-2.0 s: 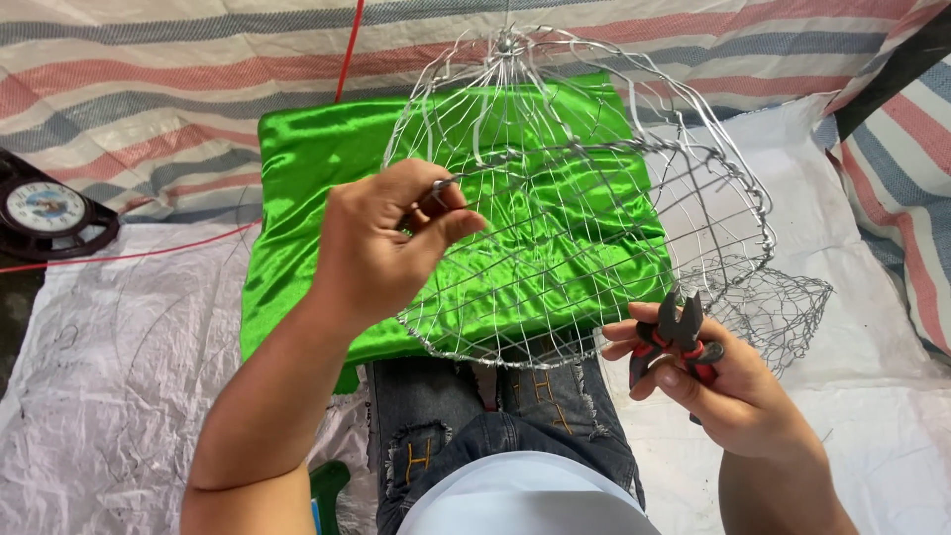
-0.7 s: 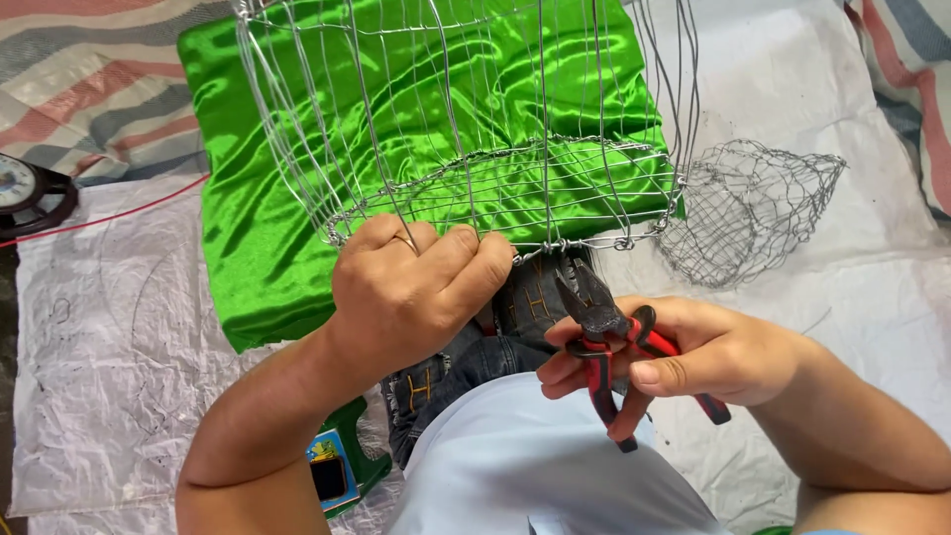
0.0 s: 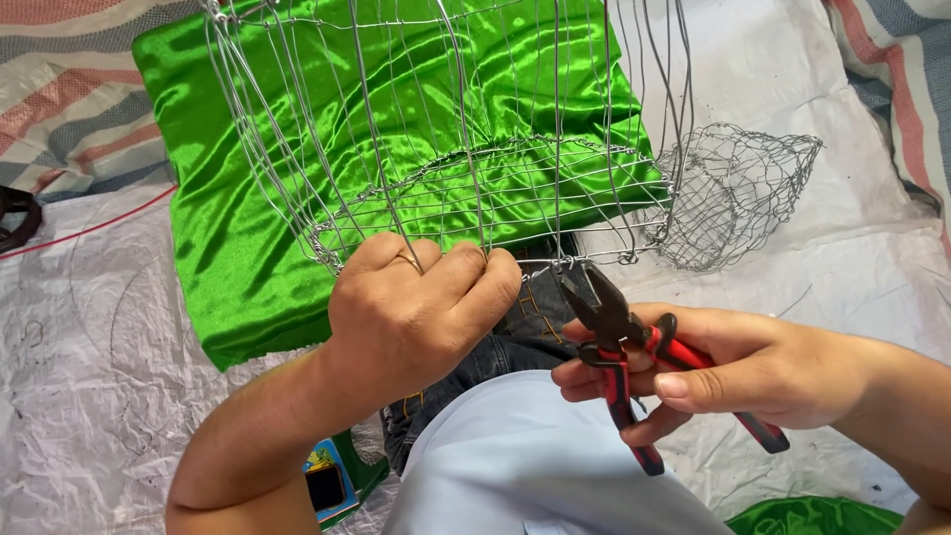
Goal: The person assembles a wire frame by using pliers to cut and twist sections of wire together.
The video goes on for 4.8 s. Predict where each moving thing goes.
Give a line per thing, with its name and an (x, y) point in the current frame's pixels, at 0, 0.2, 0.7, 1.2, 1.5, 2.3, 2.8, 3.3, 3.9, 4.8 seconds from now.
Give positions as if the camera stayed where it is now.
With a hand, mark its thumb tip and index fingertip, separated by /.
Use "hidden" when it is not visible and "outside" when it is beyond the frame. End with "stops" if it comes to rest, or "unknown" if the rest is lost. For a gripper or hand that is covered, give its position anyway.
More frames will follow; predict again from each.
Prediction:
large silver wire cage frame: (461, 119) (464, 119) (490, 128) (509, 117) (512, 93) (403, 96) (394, 106) (407, 116) (409, 101) (441, 145)
red and black pliers: (636, 342) (634, 339) (667, 354) (667, 331) (641, 310) (530, 339) (515, 332) (541, 345) (541, 313) (557, 238)
left hand: (463, 249)/(493, 265) (482, 256)/(503, 270) (536, 273)/(540, 280) (559, 251)/(555, 275) (504, 234)/(534, 277) (444, 233)/(430, 247) (421, 253)/(429, 269) (407, 273)/(438, 289) (403, 274)/(429, 309) (486, 293)/(451, 275)
right hand: (657, 388)/(572, 334) (656, 381)/(580, 322) (667, 382)/(620, 372) (655, 368)/(634, 353) (629, 351)/(612, 302) (558, 378)/(478, 345) (530, 372)/(461, 330) (557, 390)/(493, 346) (531, 343)/(513, 305) (506, 256)/(559, 189)

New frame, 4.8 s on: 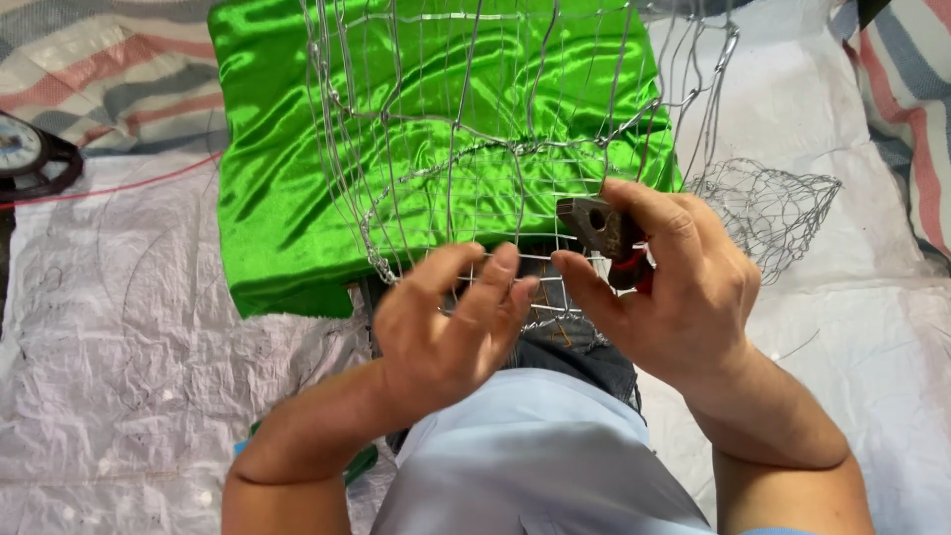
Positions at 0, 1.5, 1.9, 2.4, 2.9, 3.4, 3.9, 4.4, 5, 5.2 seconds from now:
large silver wire cage frame: (513, 134) (548, 117) (501, 82) (426, 53) (435, 72) (426, 75) (428, 81) (416, 64) (407, 43) (406, 42)
red and black pliers: (609, 235) (771, 169) (738, 227) (515, 220) (591, 166) (538, 131) (539, 128) (521, 102) (505, 67) (508, 75)
left hand: (533, 281)/(508, 256) (428, 196)/(362, 102) (326, 161)/(179, 89) (251, 78)/(250, 73) (273, 31)/(273, 13) (486, 177)/(374, 147) (472, 164)/(369, 134) (430, 120)/(343, 82) (414, 93)/(357, 48) (424, 102)/(359, 58)
right hand: (556, 248)/(619, 188) (700, 188)/(783, 140) (665, 211)/(756, 192) (507, 201)/(507, 184) (548, 173)/(590, 148) (488, 152)/(540, 120) (493, 153)/(538, 114) (479, 126)/(519, 92) (460, 96)/(505, 55) (462, 100)/(508, 62)

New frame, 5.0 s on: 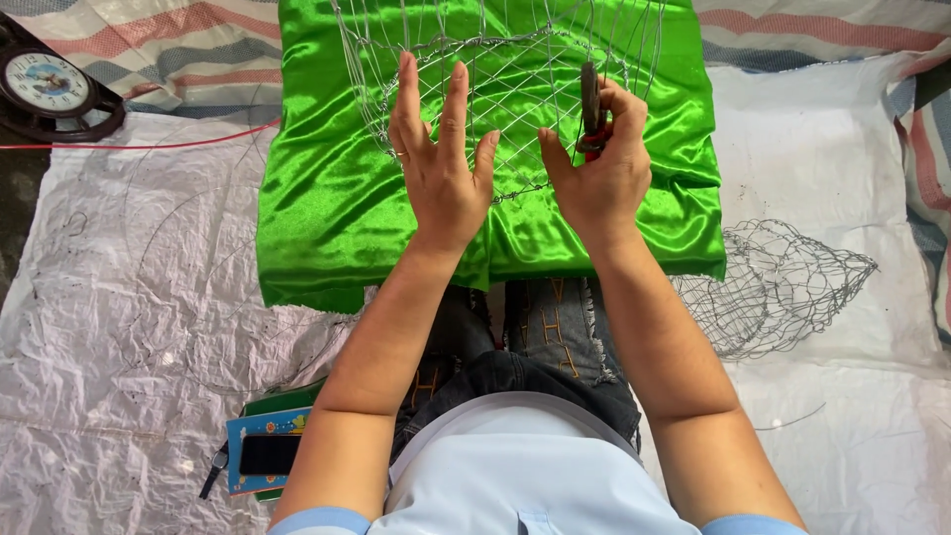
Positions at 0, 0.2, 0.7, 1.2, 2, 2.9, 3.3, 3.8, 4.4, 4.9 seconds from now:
large silver wire cage frame: (502, 74) (502, 73) (503, 87) (536, 90) (506, 87) (517, 109) (515, 109) (510, 94) (502, 88) (503, 89)
red and black pliers: (591, 113) (592, 121) (595, 148) (636, 194) (598, 174) (609, 217) (618, 227) (624, 242) (581, 202) (582, 205)
left hand: (495, 120)/(458, 74) (505, 132)/(458, 84) (518, 159)/(477, 105) (532, 161)/(520, 102) (486, 204)/(484, 176) (510, 228)/(500, 225) (504, 237)/(495, 237) (505, 195)/(498, 203) (481, 179)/(488, 200) (480, 170)/(485, 202)
right hand: (541, 131)/(595, 102) (541, 136)/(596, 109) (545, 164)/(597, 139) (591, 194)/(632, 177) (562, 176)/(591, 156) (582, 226)/(601, 206) (593, 234)/(608, 217) (599, 248)/(605, 226) (557, 195)/(570, 184) (554, 197)/(571, 187)

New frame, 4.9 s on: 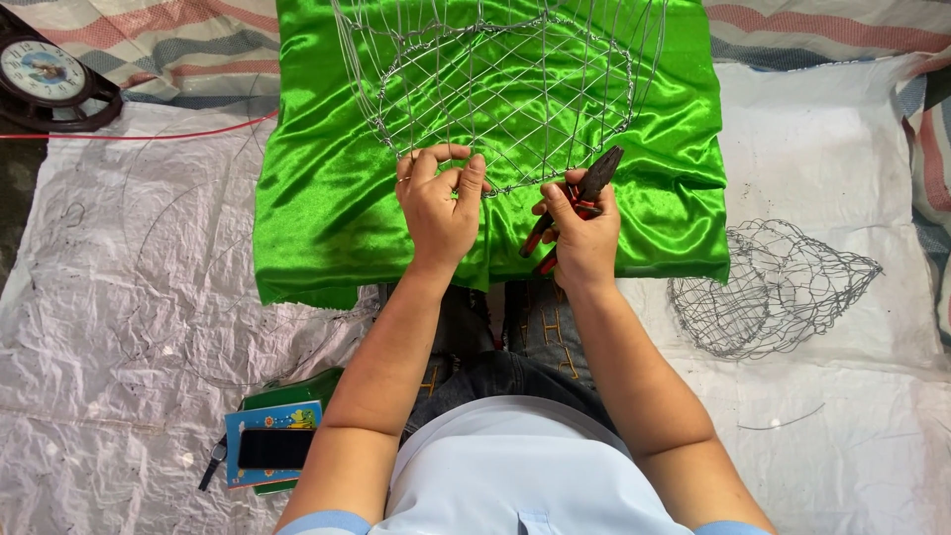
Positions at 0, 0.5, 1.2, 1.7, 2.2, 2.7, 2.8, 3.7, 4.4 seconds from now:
large silver wire cage frame: (502, 74) (502, 79) (509, 77) (512, 78) (519, 76) (519, 87) (518, 86) (527, 89) (523, 82)
red and black pliers: (582, 196) (590, 196) (587, 147) (615, 131) (620, 149) (625, 142) (625, 139) (604, 196) (669, 179)
left hand: (478, 158)/(483, 192) (475, 152)/(484, 186) (487, 146)/(483, 175) (513, 158)/(500, 162) (487, 148)/(468, 137) (522, 200)/(483, 137) (528, 190)/(498, 151) (527, 167)/(508, 184) (505, 153)/(483, 186)
right hand: (553, 187)/(571, 177) (555, 193)/(569, 179) (562, 145)/(574, 137) (574, 127)/(613, 112) (579, 139)/(606, 135) (579, 135)/(607, 131) (580, 134)/(608, 131) (581, 179)/(588, 183) (631, 163)/(646, 165)

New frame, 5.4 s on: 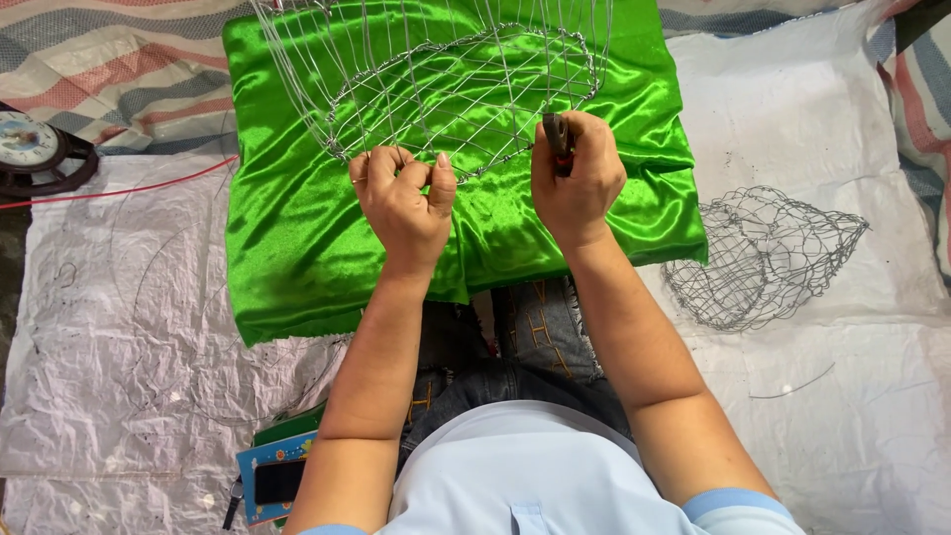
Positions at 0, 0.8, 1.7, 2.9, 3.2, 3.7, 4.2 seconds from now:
large silver wire cage frame: (443, 71) (425, 75) (416, 90) (430, 100) (428, 100) (424, 91) (432, 90)
red and black pliers: (559, 144) (555, 103) (558, 44) (592, 212) stops
left hand: (441, 156)/(431, 191) (411, 197)/(405, 222) (420, 210)/(413, 223) (408, 176)/(402, 207) (404, 171)/(400, 204) (427, 171)/(402, 200) (409, 165)/(395, 200)
right hand: (544, 124)/(558, 122) (523, 99)/(550, 98) (541, 38)/(549, 26) (504, 167)/(498, 155) (508, 167)/(511, 130) (471, 176)/(478, 174) (495, 172)/(506, 187)

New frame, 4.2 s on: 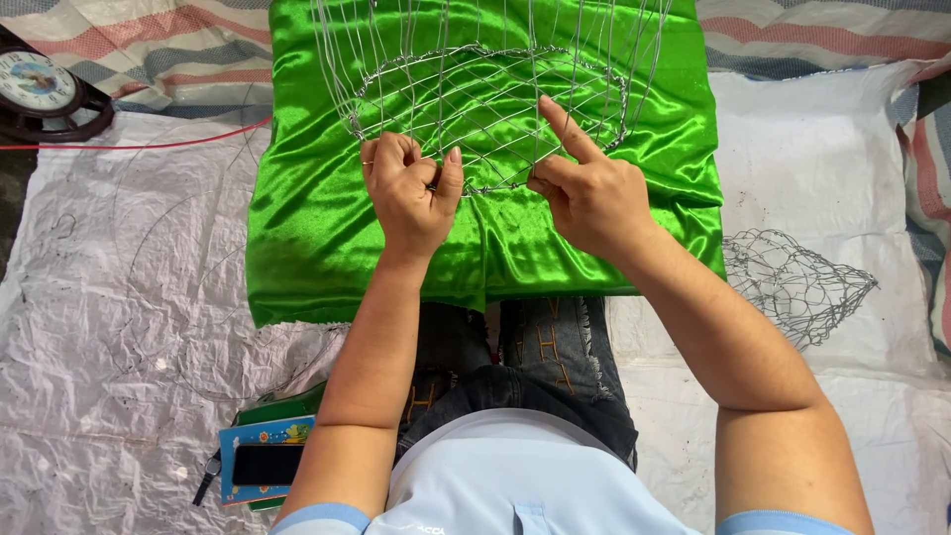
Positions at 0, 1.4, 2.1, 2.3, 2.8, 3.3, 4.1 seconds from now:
large silver wire cage frame: (490, 82) (490, 66) (497, 74) (498, 89) (496, 106) (492, 107) (494, 80)
left hand: (457, 153)/(435, 187) (485, 134)/(404, 77) (492, 146)/(424, 67) (478, 154)/(438, 77) (461, 149)/(436, 91) (460, 176)/(385, 129) (475, 111)/(384, 26)
right hand: (537, 172)/(547, 189) (528, 110)/(524, 107) (501, 149)/(533, 117) (527, 138)/(540, 114) (515, 149)/(539, 105) (568, 150)/(625, 109) (555, 106)/(629, 47)

